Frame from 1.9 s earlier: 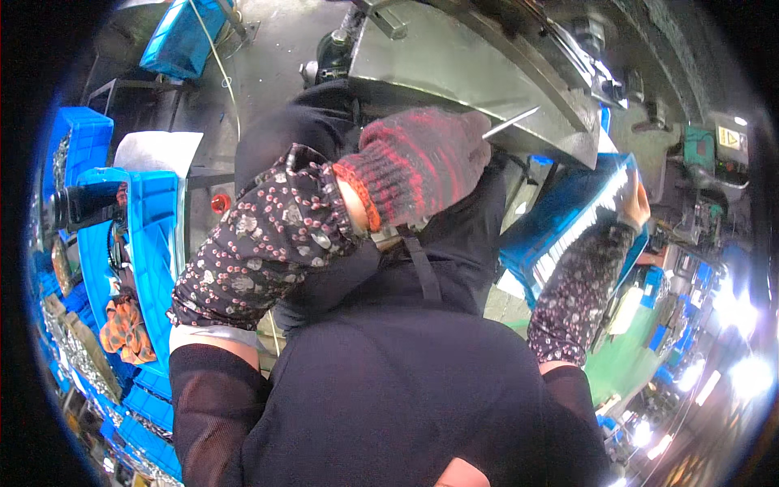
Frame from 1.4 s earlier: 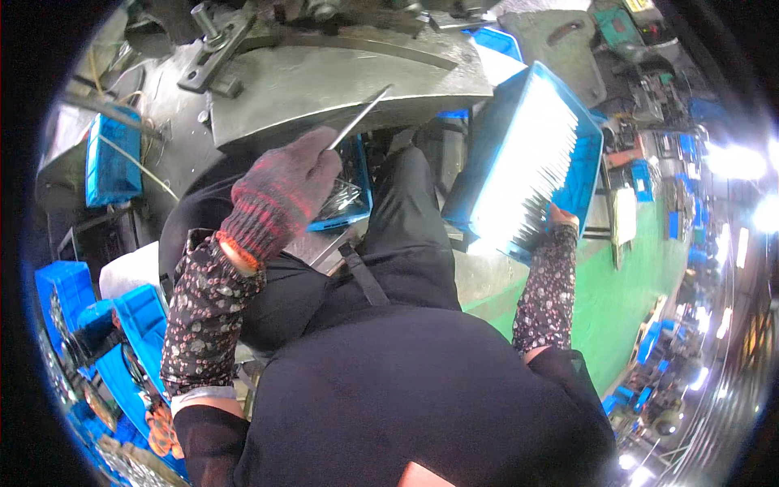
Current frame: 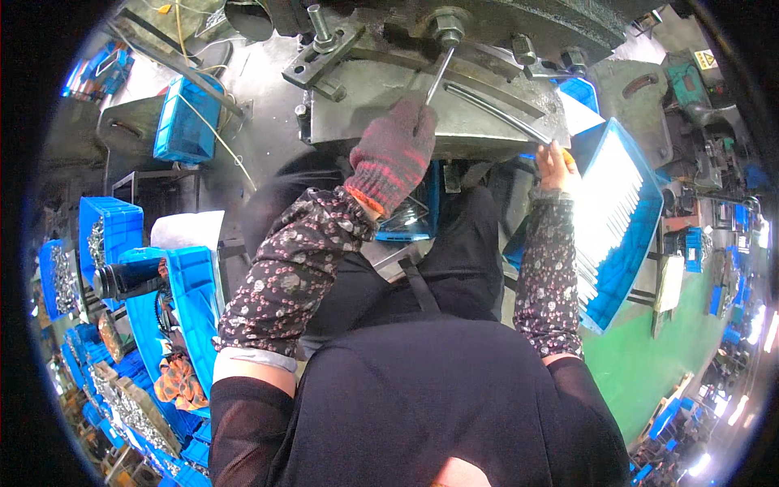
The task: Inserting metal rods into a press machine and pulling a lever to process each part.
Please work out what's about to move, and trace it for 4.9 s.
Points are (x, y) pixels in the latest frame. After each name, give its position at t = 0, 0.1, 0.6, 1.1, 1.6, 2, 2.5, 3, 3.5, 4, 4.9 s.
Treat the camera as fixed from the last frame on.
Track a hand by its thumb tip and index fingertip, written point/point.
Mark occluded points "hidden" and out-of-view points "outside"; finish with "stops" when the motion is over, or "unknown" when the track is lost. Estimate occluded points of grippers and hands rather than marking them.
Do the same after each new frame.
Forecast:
thin metal pick tool: (439, 75) (437, 76) (438, 82) (439, 88) (433, 101) (436, 102) (445, 107) (451, 114) (443, 119) (444, 119) (439, 115)
shiny metal rod: (497, 113) (498, 115) (558, 141) (519, 89) (487, 47) (506, 57) hidden hidden hidden hidden hidden
left hand: (425, 121)/(422, 117) (422, 128)/(419, 121) (523, 114)/(522, 100) (410, 136)/(412, 122) (416, 146)/(415, 122) (416, 149)/(415, 131) (423, 152)/(421, 139) (428, 158)/(425, 140) (424, 159)/(422, 142) (409, 160)/(406, 140) (399, 151)/(400, 131)
right hand: (554, 143)/(553, 146) (552, 147)/(551, 149) (575, 146)/(572, 149) (588, 115)/(585, 114) (544, 60)/(550, 70) (552, 70)/(555, 73) (560, 75)/(561, 71) (552, 70)/(556, 70) (540, 69)/(545, 71) (629, 190)/(633, 188) (616, 262)/(617, 268)

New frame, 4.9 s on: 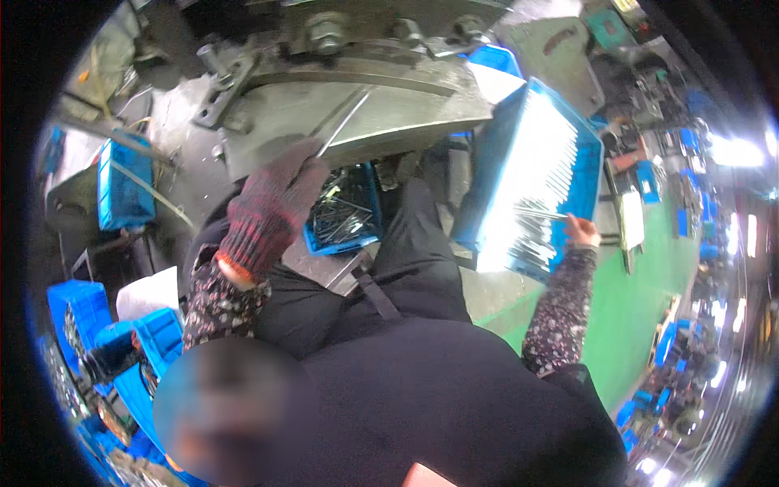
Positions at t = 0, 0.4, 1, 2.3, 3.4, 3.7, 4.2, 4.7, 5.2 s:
thin metal pick tool: (344, 121) (329, 81) (341, 77) (322, 121) (340, 127) (354, 129) (343, 116) (328, 74) (333, 78)
shiny metal rod: (538, 214) (531, 107) (410, 113) (398, 45) hidden hidden hidden (384, 41) (384, 41)
shiny metal rod: hidden hidden hidden hidden hidden hidden (540, 209) (523, 75) (418, 103)
left hand: (312, 167)/(311, 147) (320, 134)/(320, 128) (327, 140)/(326, 132) (317, 160)/(312, 159) (318, 166)/(312, 162) (329, 166)/(325, 155) (321, 156)/(314, 138) (319, 140)/(315, 126) (323, 139)/(316, 121)
right hand: (567, 215)/(571, 220) (595, 116)/(590, 122) (476, 117)/(474, 127) (437, 44)/(451, 41) (538, 131)/(543, 137) (549, 233)/(560, 242) (562, 209)/(568, 216) (587, 103)/(587, 109) (477, 120)/(477, 123)

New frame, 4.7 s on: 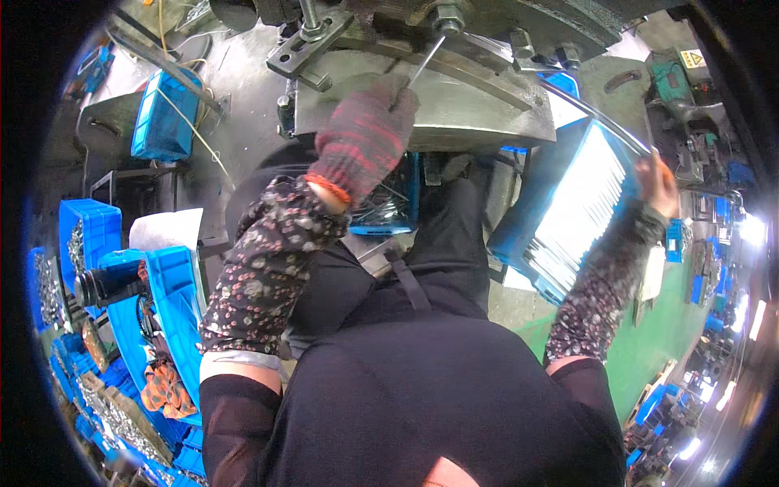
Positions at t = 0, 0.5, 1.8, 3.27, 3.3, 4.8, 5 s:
thin metal pick tool: (426, 61) (427, 66) (416, 93) (442, 123) (442, 124) (427, 67) (429, 70)
shiny metal rod: (594, 113) (494, 115) (510, 54) hidden hidden (494, 49) (494, 49)
shiny metal rod: hidden hidden hidden hidden hidden (552, 96) (491, 99)
left hand: (402, 121)/(400, 107) (402, 122)/(399, 102) (396, 134)/(395, 126) (414, 161)/(413, 139) (413, 162)/(411, 140) (402, 119)/(410, 105) (403, 129)/(405, 114)
right hand: (646, 155)/(644, 161) (543, 144)/(542, 146) (558, 74)/(553, 76) (613, 162)/(617, 159) (614, 182)/(618, 180) (618, 128)/(622, 129) (547, 130)/(556, 129)

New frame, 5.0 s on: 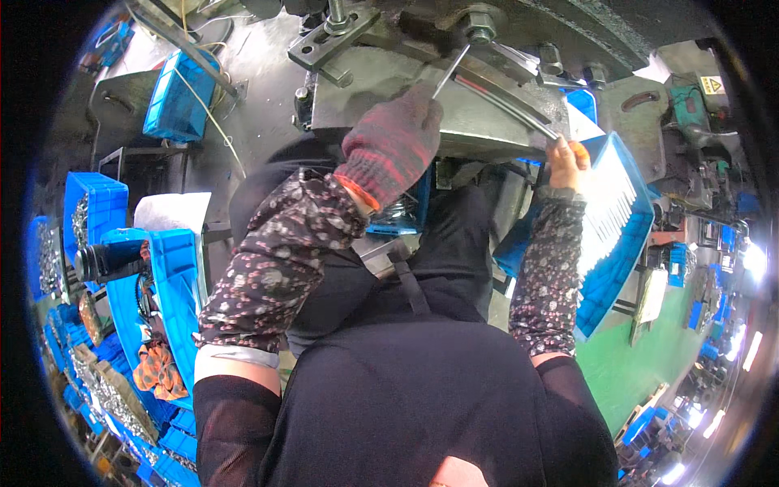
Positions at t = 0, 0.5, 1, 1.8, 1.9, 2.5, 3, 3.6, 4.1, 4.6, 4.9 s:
thin metal pick tool: (450, 72) (457, 77) (347, 33) (436, 108) (444, 109) (430, 139) (463, 147) (451, 78) (451, 72) (463, 66) (485, 64)
shiny metal rod: (516, 57) (458, 40) hidden hidden hidden hidden hidden hidden hidden hidden hidden
shiny metal rod: (509, 107) (518, 116) (545, 101) (523, 66) (520, 63) hidden hidden hidden (512, 57) hidden hidden
shiny metal rod: hidden hidden hidden hidden hidden hidden hidden (591, 258) (506, 122) (515, 125) (532, 105)
left hand: (420, 129)/(423, 113) (452, 126)/(434, 116) (364, 43)/(365, 46) (413, 159)/(412, 137) (421, 160)/(419, 138) (417, 169)/(420, 142) (419, 186)/(422, 162) (409, 137)/(417, 118) (428, 120)/(423, 97) (449, 116)/(440, 106) (472, 109)/(467, 93)
right hand: (561, 142)/(570, 142) (562, 150)/(557, 150) (601, 138)/(595, 136) (558, 77)/(556, 85) (557, 78)/(556, 85) (597, 134)/(595, 140) (578, 289)/(584, 299) (638, 259)/(631, 267) (558, 155)/(553, 163) (568, 158)/(565, 163) (588, 143)/(585, 144)

